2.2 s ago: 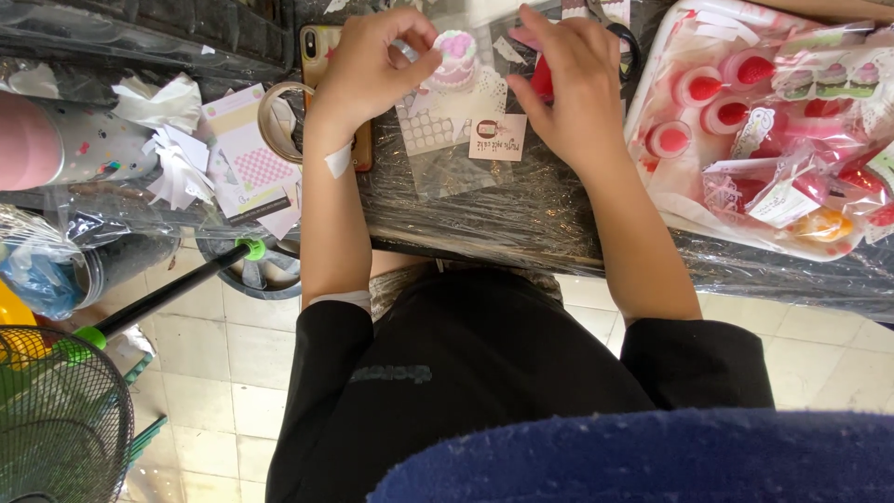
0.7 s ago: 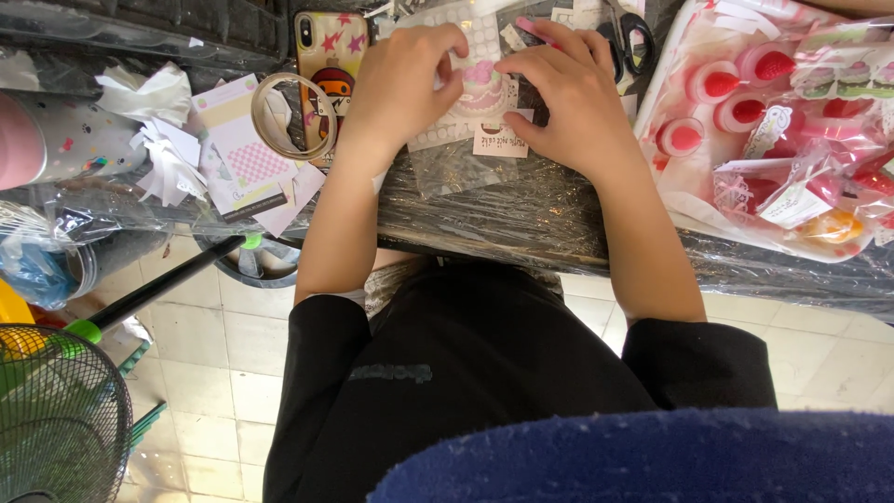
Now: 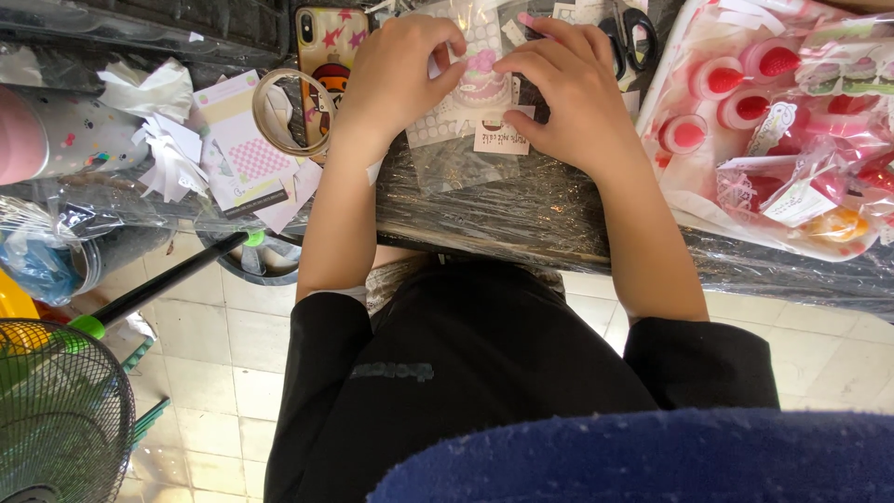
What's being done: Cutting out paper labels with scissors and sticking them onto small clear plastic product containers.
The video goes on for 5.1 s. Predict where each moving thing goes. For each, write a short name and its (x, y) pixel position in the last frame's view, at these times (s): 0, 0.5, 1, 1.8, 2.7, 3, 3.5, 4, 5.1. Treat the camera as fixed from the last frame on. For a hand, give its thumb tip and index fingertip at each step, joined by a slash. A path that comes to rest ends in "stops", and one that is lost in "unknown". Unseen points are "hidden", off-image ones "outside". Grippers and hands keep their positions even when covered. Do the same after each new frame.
pink cake paper cutout: (481, 78) (487, 52) (494, 40) (501, 27) (500, 26) (500, 41) (479, 80) (477, 95) (482, 95)
left hand: (457, 68)/(454, 54) (482, 67)/(465, 42) (488, 53)/(483, 15) (470, 38)/(481, 11) (469, 35)/(480, 6) (471, 40)/(479, 14) (462, 70)/(450, 65) (459, 81)/(453, 75) (462, 88)/(451, 77)
right hand: (516, 118)/(507, 75) (517, 91)/(525, 38) (535, 55)/(543, 34) (539, 62)/(538, 53) (535, 58)/(539, 44) (539, 63)/(547, 53) (519, 96)/(520, 72) (522, 91)/(518, 82) (515, 108)/(519, 83)

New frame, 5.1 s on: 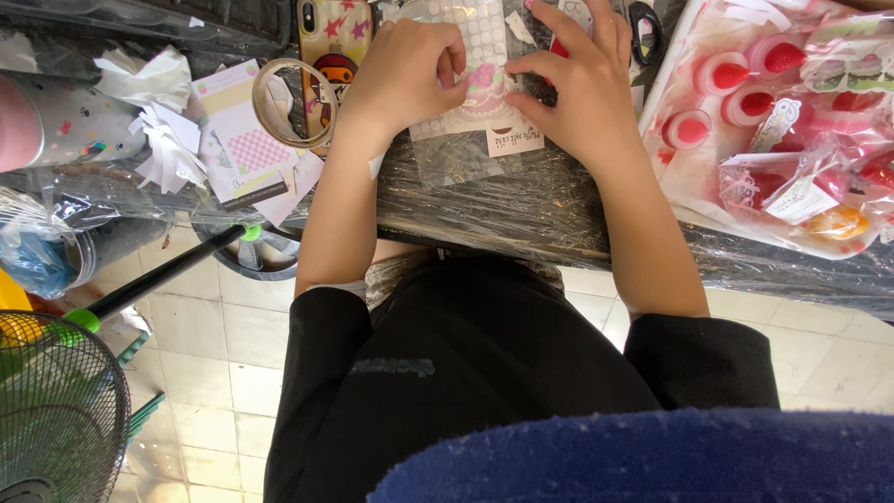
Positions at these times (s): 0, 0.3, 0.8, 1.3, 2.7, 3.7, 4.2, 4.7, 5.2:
red strawberry-shaped candle: (557, 56) (557, 56) (557, 56) (557, 56) (527, 56) (554, 35) (543, 45) (543, 45) hidden
white printed paper label: hidden hidden hidden hidden hidden (393, 15) (518, 19) (528, 14) (537, 26)
left hand: (463, 81)/(452, 71) (464, 80)/(453, 68) (464, 82)/(451, 70) (464, 83)/(452, 71) (462, 102)/(465, 76) (376, 22)/(364, 8) (476, 11)/(483, 0) outside (482, 9)/(497, 8)
right hand: (517, 103)/(521, 78) (516, 105)/(522, 77) (517, 104)/(521, 76) (518, 105)/(522, 76) (533, 61)/(539, 29) (558, 46)/(575, 21) (543, 24)/(557, 19) (567, 10)/(570, 4) (586, 2)/(582, 2)

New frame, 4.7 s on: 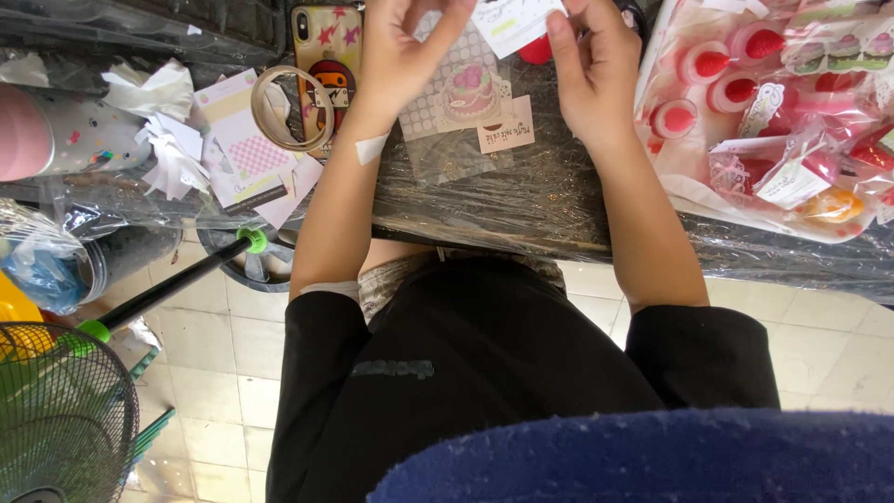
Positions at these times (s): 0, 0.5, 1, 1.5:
white printed paper label: (517, 21) (526, 32) stops
left hand: (474, 5)/outside (472, 18)/(486, 16) (487, 42)/(479, 34) (484, 32)/(477, 22)
right hand: (555, 16)/(558, 10) (572, 7)/(569, 8) stops

